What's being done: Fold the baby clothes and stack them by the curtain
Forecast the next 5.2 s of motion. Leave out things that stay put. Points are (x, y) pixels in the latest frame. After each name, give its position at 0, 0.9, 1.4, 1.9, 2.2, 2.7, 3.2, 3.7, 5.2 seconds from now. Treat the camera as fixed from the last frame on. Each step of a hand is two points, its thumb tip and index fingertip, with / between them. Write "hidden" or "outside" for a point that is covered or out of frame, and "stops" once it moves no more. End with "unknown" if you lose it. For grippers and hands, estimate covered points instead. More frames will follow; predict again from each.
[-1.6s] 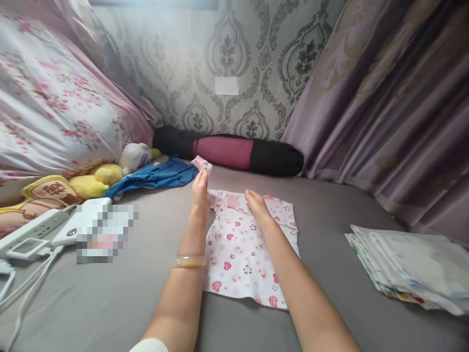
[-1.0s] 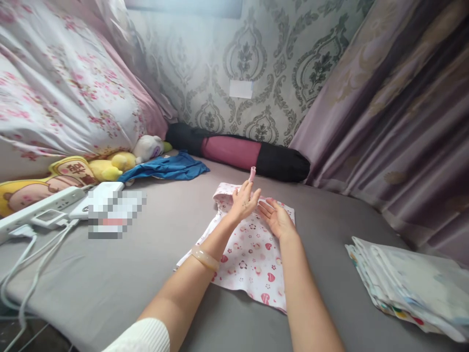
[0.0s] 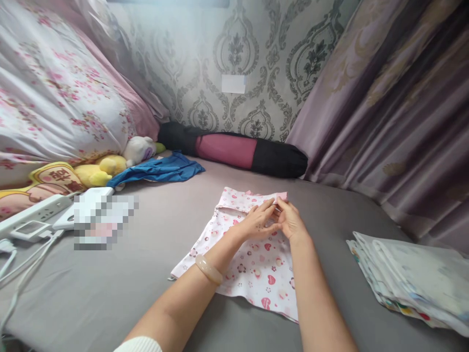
left hand: (282, 227)/(283, 204) (243, 203)/(241, 196) (253, 208)/(244, 196) (253, 210)/(253, 201) (254, 210)/(253, 201) (245, 202)/(236, 193) (221, 209)/(217, 201) (208, 237)/(200, 241) (211, 223)/(207, 212)
right hand: (274, 198)/(278, 199) (289, 212)/(294, 204) (258, 214)/(257, 203) (260, 212)/(261, 203) (262, 212)/(265, 204) (268, 211)/(274, 206) (293, 226)/(295, 218) (288, 255)/(287, 264) (296, 246)/(296, 237)

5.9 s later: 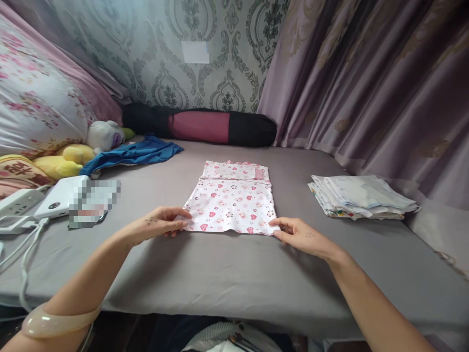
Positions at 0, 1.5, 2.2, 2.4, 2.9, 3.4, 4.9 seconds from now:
pink patterned baby shirt: (232, 199) (236, 172) (236, 175) stops
left hand: (189, 223)/(194, 219) (204, 152)/(207, 152) (207, 156)/(206, 160) (208, 158)/(206, 164) (208, 169)/(204, 168) (211, 175)/(209, 171) (228, 170)/(227, 164)
right hand: (274, 233)/(268, 226) (271, 167)/(271, 168) (266, 167)/(268, 170) (266, 170)/(268, 171) (267, 173)/(268, 174) (268, 175)/(269, 175) (233, 171)/(232, 165)

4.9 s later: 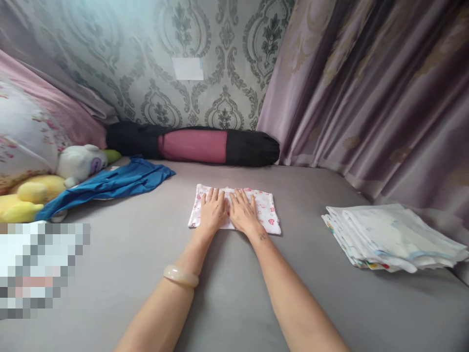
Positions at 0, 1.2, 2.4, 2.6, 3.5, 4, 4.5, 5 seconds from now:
left hand: (225, 202)/(224, 193) (223, 202)/(219, 195) (215, 201)/(209, 194) (212, 199)/(206, 192) (200, 205)/(201, 199) (201, 205)/(202, 199) (198, 205)/(201, 200) (194, 205)/(200, 201)
right hand: (231, 204)/(230, 194) (236, 203)/(237, 194) (254, 202)/(258, 193) (256, 200)/(261, 193) (258, 200)/(264, 193) (250, 201)/(251, 192) (243, 198)/(248, 190) (239, 198)/(244, 190)

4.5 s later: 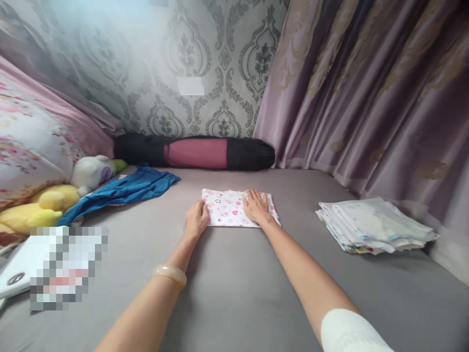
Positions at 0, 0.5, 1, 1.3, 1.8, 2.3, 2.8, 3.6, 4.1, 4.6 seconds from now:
left hand: (205, 206)/(207, 203) (201, 207)/(206, 204) (201, 205)/(205, 202) (198, 206)/(203, 202) (197, 207)/(202, 202) (196, 207)/(201, 201) (190, 204)/(194, 200) (184, 197)/(190, 201) (202, 201)/(207, 198) (212, 212)/(216, 202)
right hand: (245, 199)/(248, 191) (241, 199)/(245, 191) (229, 201)/(232, 193) (227, 201)/(230, 193) (218, 201)/(222, 194) (212, 201)/(216, 193) (210, 202)/(214, 194) (201, 199)/(202, 193) (208, 204)/(208, 195) (217, 202)/(219, 195)

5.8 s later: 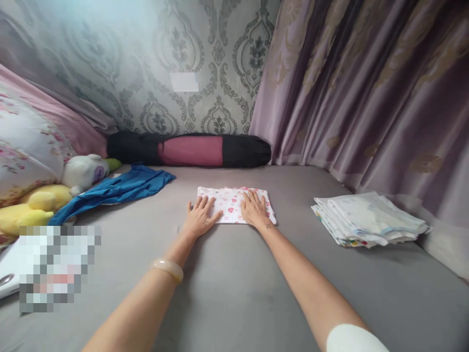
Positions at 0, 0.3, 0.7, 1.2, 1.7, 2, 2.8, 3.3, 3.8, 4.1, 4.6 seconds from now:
pink patterned baby shirt: (234, 205) (234, 205) (234, 205) (234, 205) (234, 205) (236, 205) (237, 206) (236, 184) (238, 214) (233, 221) (232, 221)
right hand: (243, 201)/(244, 193) (243, 202)/(244, 193) (249, 200)/(251, 193) (252, 198)/(257, 193) (261, 195)/(258, 193) (262, 197)/(258, 193) (263, 194)/(257, 188) (272, 176)/(267, 172) (275, 219)/(266, 218) (274, 231)/(262, 228) (275, 237)/(259, 232)

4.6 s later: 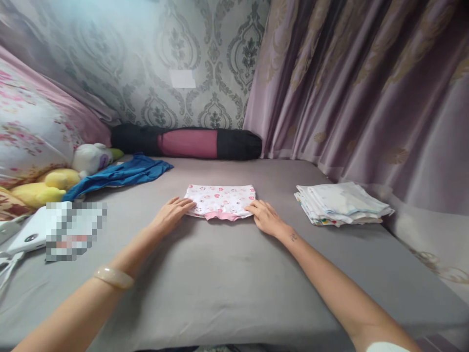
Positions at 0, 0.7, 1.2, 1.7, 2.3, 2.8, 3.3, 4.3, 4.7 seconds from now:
left hand: (178, 216)/(197, 205) (220, 197)/(222, 189) (223, 200)/(224, 191) (224, 199)/(222, 190) (217, 195)/(213, 190) (205, 197)/(207, 191) (198, 196)/(201, 191) (215, 198)/(214, 192) (215, 197)/(211, 192)
right hand: (257, 215)/(244, 211) (227, 198)/(225, 188) (227, 200)/(225, 189) (230, 198)/(228, 190) (235, 195)/(238, 188) (236, 196)/(241, 189) (243, 197)/(242, 190) (232, 195)/(237, 188) (233, 195)/(237, 189)

